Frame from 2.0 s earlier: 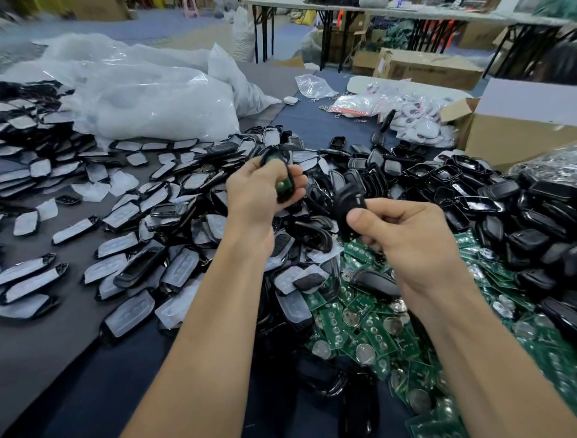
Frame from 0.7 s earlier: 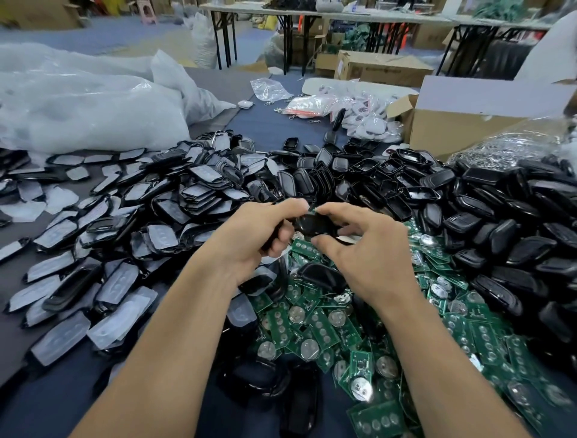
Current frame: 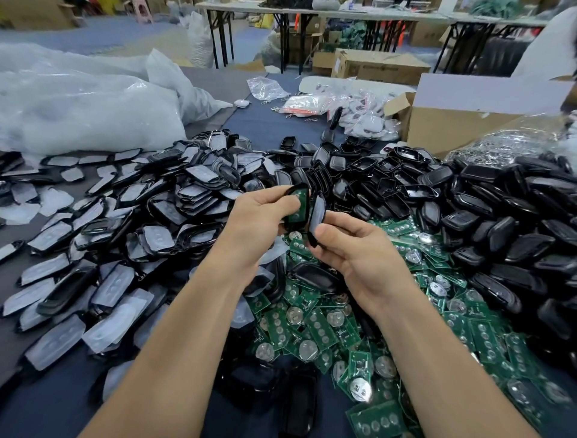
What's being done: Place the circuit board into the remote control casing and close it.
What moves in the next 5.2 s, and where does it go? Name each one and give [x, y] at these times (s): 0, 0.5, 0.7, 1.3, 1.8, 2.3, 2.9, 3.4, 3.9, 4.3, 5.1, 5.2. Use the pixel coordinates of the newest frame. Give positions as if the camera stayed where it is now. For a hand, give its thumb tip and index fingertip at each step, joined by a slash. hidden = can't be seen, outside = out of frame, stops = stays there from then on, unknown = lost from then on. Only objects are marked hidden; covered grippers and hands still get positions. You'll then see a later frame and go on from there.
black remote casing with circuit board: [296, 206] [306, 214] [308, 214] [315, 222] [318, 220] [319, 223] [310, 218] [526, 157] hidden hidden hidden hidden
black remote cover with button pad: [316, 217] [320, 212] [318, 215] [319, 221] [323, 218] [323, 222] [317, 217] [528, 157] hidden hidden hidden hidden
black remote casing: [317, 276] [317, 276] [317, 276] [317, 276] [317, 276] [317, 276] [317, 276] [317, 276] [312, 270] [330, 226] [291, 210] [296, 212]
left hand: [297, 200]/[317, 197] [313, 210]/[320, 198] [314, 215]/[319, 200] [313, 235]/[316, 205] [310, 210]/[323, 206] [315, 220]/[323, 211] [308, 192]/[328, 203] [287, 180]/[309, 185] [278, 191]/[287, 183] [331, 219]/[336, 199] [291, 205]/[296, 188] [295, 206]/[302, 190]
right hand: [315, 231]/[311, 217] [313, 230]/[320, 211] [311, 233]/[319, 215] [308, 242]/[315, 219] [320, 228]/[315, 207] [323, 233]/[321, 221] [314, 232]/[309, 226] [440, 173]/[425, 165] [305, 287]/[308, 265] [331, 225]/[322, 219] [317, 260]/[319, 261] [322, 242]/[324, 244]

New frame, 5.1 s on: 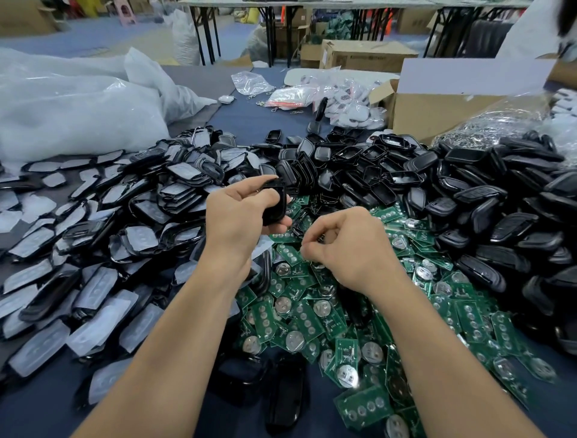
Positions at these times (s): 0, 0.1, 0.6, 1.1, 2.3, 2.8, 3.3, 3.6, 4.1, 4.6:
black remote casing: [273, 202] [278, 204] [287, 210] [290, 212] [296, 216] [306, 216] [317, 201] [315, 199] [320, 202] [321, 203]
green circuit board: [307, 244] [310, 235] [330, 199] [321, 222] [327, 203] [313, 205] [321, 203] [319, 199] [323, 202] [323, 204]
left hand: [274, 197]/[278, 179] [278, 198]/[284, 182] [287, 203]/[294, 187] [291, 202]/[302, 187] [283, 207]/[280, 199] [292, 202]/[303, 193] [298, 197]/[311, 187] [290, 194]/[304, 185] [301, 195]/[313, 185] [308, 200]/[318, 188]
right hand: [303, 251]/[304, 252] [307, 233]/[308, 234] [331, 205]/[332, 193] [319, 233]/[320, 209] [333, 208]/[341, 190] [325, 202]/[328, 212] [335, 196]/[338, 208] [333, 193]/[335, 197] [338, 194]/[341, 209] [338, 193]/[343, 214]

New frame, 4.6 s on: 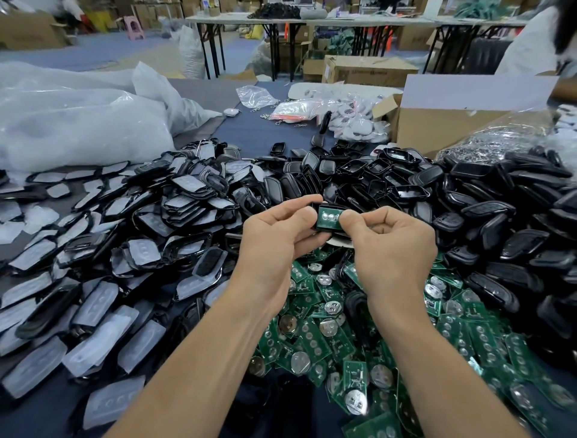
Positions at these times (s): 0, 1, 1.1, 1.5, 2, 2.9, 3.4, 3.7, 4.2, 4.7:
black remote casing: [328, 219] [252, 188] [209, 177] [175, 171] [234, 184] [290, 210] [304, 211] [312, 215] [320, 218] [321, 226]
green circuit board: [330, 219] [252, 186] [208, 174] [173, 167] [233, 180] [291, 204] [305, 209] [314, 215] [321, 217] hidden
black remote cover with button pad: hidden hidden hidden hidden [279, 209] [316, 226] [335, 219] [331, 220] [333, 218] [329, 225]
left hand: [315, 214]/[325, 202] [256, 197]/[256, 185] [215, 182]/[213, 185] [184, 179]/[181, 180] [238, 193]/[243, 193] [293, 217]/[295, 221] [308, 217]/[312, 208] [313, 214]/[311, 204] [329, 230]/[326, 213] [324, 245]/[337, 218]
right hand: [345, 208]/[350, 229] [308, 228]/[299, 216] [284, 227]/[271, 217] [229, 204]/[223, 202] [305, 196]/[283, 204] [320, 240]/[328, 212] [321, 242]/[328, 211] [318, 246]/[324, 213] [326, 247]/[330, 212] [324, 252]/[325, 212]

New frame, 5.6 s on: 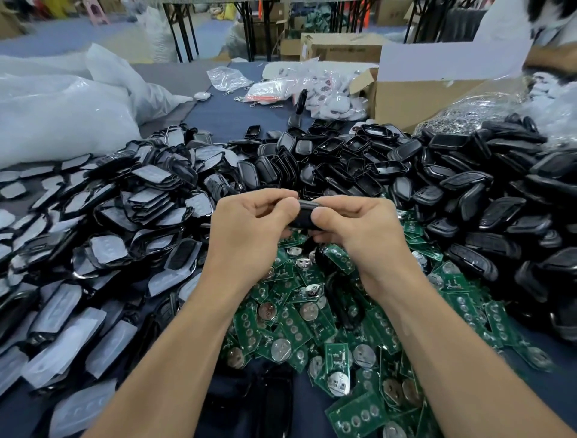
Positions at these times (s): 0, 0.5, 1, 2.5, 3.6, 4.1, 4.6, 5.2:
black remote casing: [306, 217] [301, 218] [290, 210] hidden hidden hidden hidden hidden
black remote cover with button pad: [307, 213] [304, 215] [294, 207] hidden hidden hidden hidden hidden
black remote casing: hidden hidden hidden [314, 227] [275, 205] [288, 207] [298, 209] [296, 204]
green circuit board: hidden hidden hidden hidden hidden [319, 204] [310, 209] [308, 208]
left hand: [292, 199]/[304, 195] [301, 210]/[303, 198] [282, 173]/[311, 190] [278, 205]/[293, 196] [260, 193]/[265, 175] [280, 214]/[278, 178] [301, 232]/[301, 196] [301, 228]/[292, 192]
right hand: [310, 214]/[309, 206] [306, 224]/[300, 215] [279, 235]/[277, 240] [309, 232]/[299, 212] [305, 262]/[310, 258] [320, 204]/[329, 198] [313, 200]/[320, 203] [319, 204]/[321, 202]

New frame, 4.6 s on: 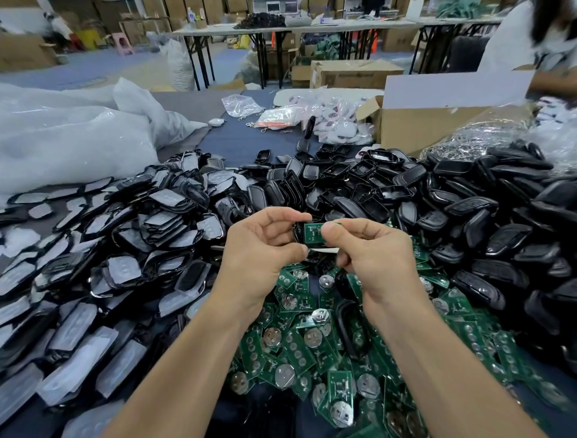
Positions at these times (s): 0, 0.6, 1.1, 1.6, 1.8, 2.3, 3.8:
black remote casing: [305, 233] [303, 228] [311, 231] [313, 231] [311, 234] [304, 233] [164, 204]
green circuit board: [316, 233] [314, 232] [317, 231] [320, 231] [315, 234] [307, 234] [169, 207]
left hand: [308, 255]/[308, 221] [308, 251]/[299, 216] [310, 255]/[303, 221] [312, 246]/[310, 221] [313, 245]/[307, 224] [305, 244]/[295, 220] [158, 204]/[163, 195]
right hand: [319, 224]/[327, 227] [325, 228]/[327, 227] [329, 223]/[333, 229] [333, 220]/[337, 226] [326, 223]/[333, 233] [321, 228]/[316, 237] [223, 235]/[199, 220]

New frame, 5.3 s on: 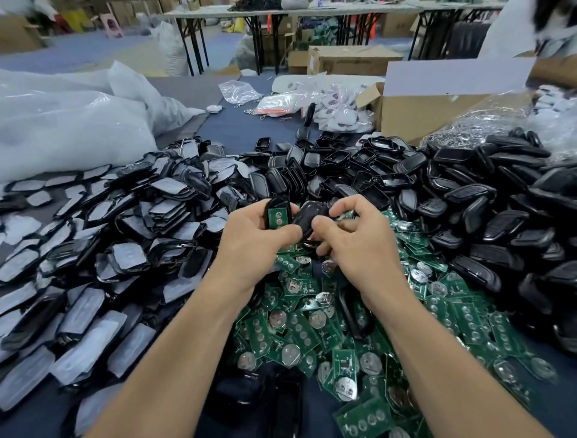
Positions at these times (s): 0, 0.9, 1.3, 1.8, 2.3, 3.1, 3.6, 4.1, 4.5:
black remote casing: [278, 217] [286, 208] [293, 217] [260, 199] [284, 220] [293, 221] [298, 228] [295, 224] [276, 211]
green circuit board: [278, 218] [287, 209] [292, 220] [260, 199] [285, 221] hidden hidden hidden [276, 211]
left hand: [300, 232]/[300, 216] [296, 209]/[316, 202] [295, 218]/[317, 186] [273, 212]/[285, 199] [294, 226]/[301, 196] [299, 238]/[308, 200] [301, 238]/[306, 211] [301, 231]/[298, 208] [264, 208]/[275, 210]
right hand: [317, 218]/[329, 214] [316, 221]/[303, 203] [321, 217]/[308, 205] [323, 219]/[308, 206] [302, 235]/[297, 212] [303, 237]/[301, 210] [303, 246]/[299, 207] [301, 244]/[297, 213] [320, 233]/[308, 217]

